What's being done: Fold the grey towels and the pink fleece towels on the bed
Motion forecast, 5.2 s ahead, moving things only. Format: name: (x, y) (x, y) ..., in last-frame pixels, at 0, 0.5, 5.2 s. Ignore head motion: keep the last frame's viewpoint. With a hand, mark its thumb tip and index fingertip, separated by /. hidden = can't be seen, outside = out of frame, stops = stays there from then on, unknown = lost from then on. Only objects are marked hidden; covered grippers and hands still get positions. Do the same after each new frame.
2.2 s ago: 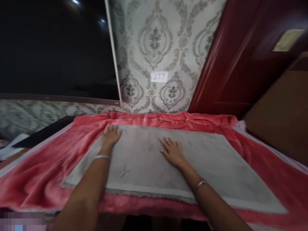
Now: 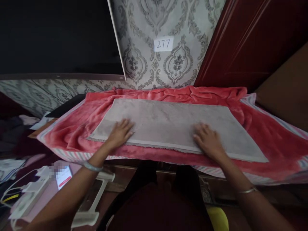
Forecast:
grey towel: (168, 124) (168, 124) (172, 136)
left hand: (129, 131)/(129, 123) (102, 136)/(103, 129) (94, 131)/(91, 137)
right hand: (197, 135)/(196, 127) (243, 153)/(248, 139) unknown

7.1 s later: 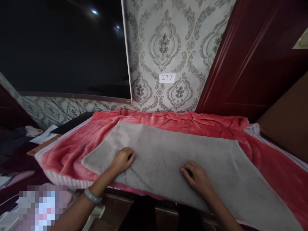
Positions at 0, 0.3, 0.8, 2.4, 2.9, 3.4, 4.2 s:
grey towel: (172, 164) (172, 164) (172, 164) (172, 164) (172, 164) (183, 165) (189, 165)
left hand: (134, 154)/(133, 158) (133, 149)/(133, 147) (124, 146)/(125, 146) (121, 132)/(116, 129) (110, 138)/(105, 138) (143, 130)/(144, 122) (144, 145)/(141, 141)
right hand: (182, 167)/(185, 174) (181, 164)/(181, 164) (183, 165)/(184, 167) (235, 154)/(238, 150) (236, 156)/(238, 152) (205, 145)/(202, 139) (183, 148)/(179, 140)

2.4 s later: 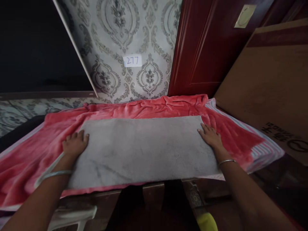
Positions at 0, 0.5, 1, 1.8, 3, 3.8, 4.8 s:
grey towel: (143, 149) (143, 149) (153, 152) (162, 149) (165, 149) (167, 149) (168, 145)
left hand: (88, 134)/(82, 132) (73, 144)/(66, 146) (109, 127)/(111, 118) (115, 143)/(113, 138) (125, 148)/(123, 143) (124, 148)/(123, 144) (131, 149)/(126, 140)
right hand: (199, 129)/(201, 124) (199, 130)/(201, 126) (174, 127)/(173, 122) (156, 135)/(153, 128) (165, 131)/(164, 122) (167, 132)/(165, 128) (171, 140)/(171, 129)

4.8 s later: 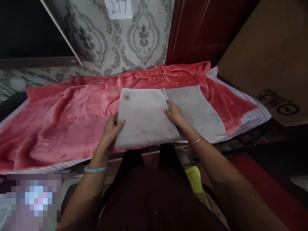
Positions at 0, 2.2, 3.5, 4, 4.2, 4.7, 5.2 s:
grey towel: (163, 116) (139, 123) stops
left hand: (126, 120)/(120, 112) (90, 126)/(86, 118) (128, 137)/(119, 125) (128, 138)/(121, 125) (125, 138)/(120, 126) (108, 140)/(102, 130) (107, 141)/(101, 130)
right hand: (166, 111)/(166, 100) (147, 117)/(145, 113) (116, 123)/(111, 116) (130, 103)/(131, 96) (128, 104)/(128, 97) (94, 124)/(86, 119) (97, 110)/(93, 106)

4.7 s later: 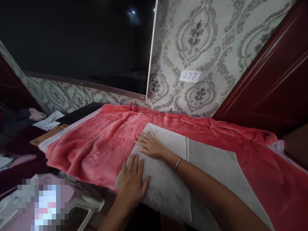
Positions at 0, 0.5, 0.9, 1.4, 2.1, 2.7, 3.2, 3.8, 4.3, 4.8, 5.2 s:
grey towel: (185, 176) (185, 176) (185, 176) (185, 176) (185, 176) (185, 176) (190, 174) (165, 160) (168, 163) stops
left hand: (146, 177)/(143, 160) (145, 177)/(144, 161) (146, 174)/(143, 160) (146, 174)/(143, 158) (149, 168)/(146, 156) (191, 193)/(191, 175) (194, 196)/(195, 177) (170, 169)/(167, 161) (174, 171)/(174, 160) (161, 168)/(165, 160) (162, 168)/(162, 156)
right hand: (139, 151)/(134, 142) (144, 137)/(141, 131) (141, 151)/(137, 141) (171, 163)/(169, 150) (222, 199)/(217, 182) (271, 225)/(267, 209) (277, 217)/(259, 203) (164, 195)/(155, 181) (215, 192)/(208, 183) (213, 193)/(206, 185) (212, 194)/(206, 185)

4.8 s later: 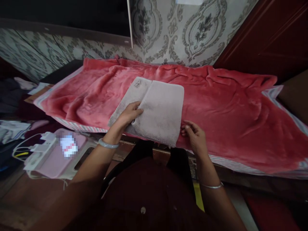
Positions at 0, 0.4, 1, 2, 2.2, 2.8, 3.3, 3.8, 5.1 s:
grey towel: (153, 109) (153, 110) (153, 111) (147, 111) stops
left hand: (144, 112)/(148, 107) (144, 111)/(146, 104) (134, 115)/(140, 106) (151, 124)/(150, 111) (150, 123)/(150, 111) (148, 124)/(150, 112) (147, 123)/(151, 114) (151, 133)/(159, 127) (151, 132)/(160, 126)
right hand: (185, 125)/(182, 122) (184, 125)/(182, 122) (183, 125)/(181, 122) (153, 115)/(151, 105) (155, 106)/(154, 97) (157, 95)/(158, 88) (154, 100)/(151, 92) (145, 101)/(141, 94) (154, 96)/(152, 86)

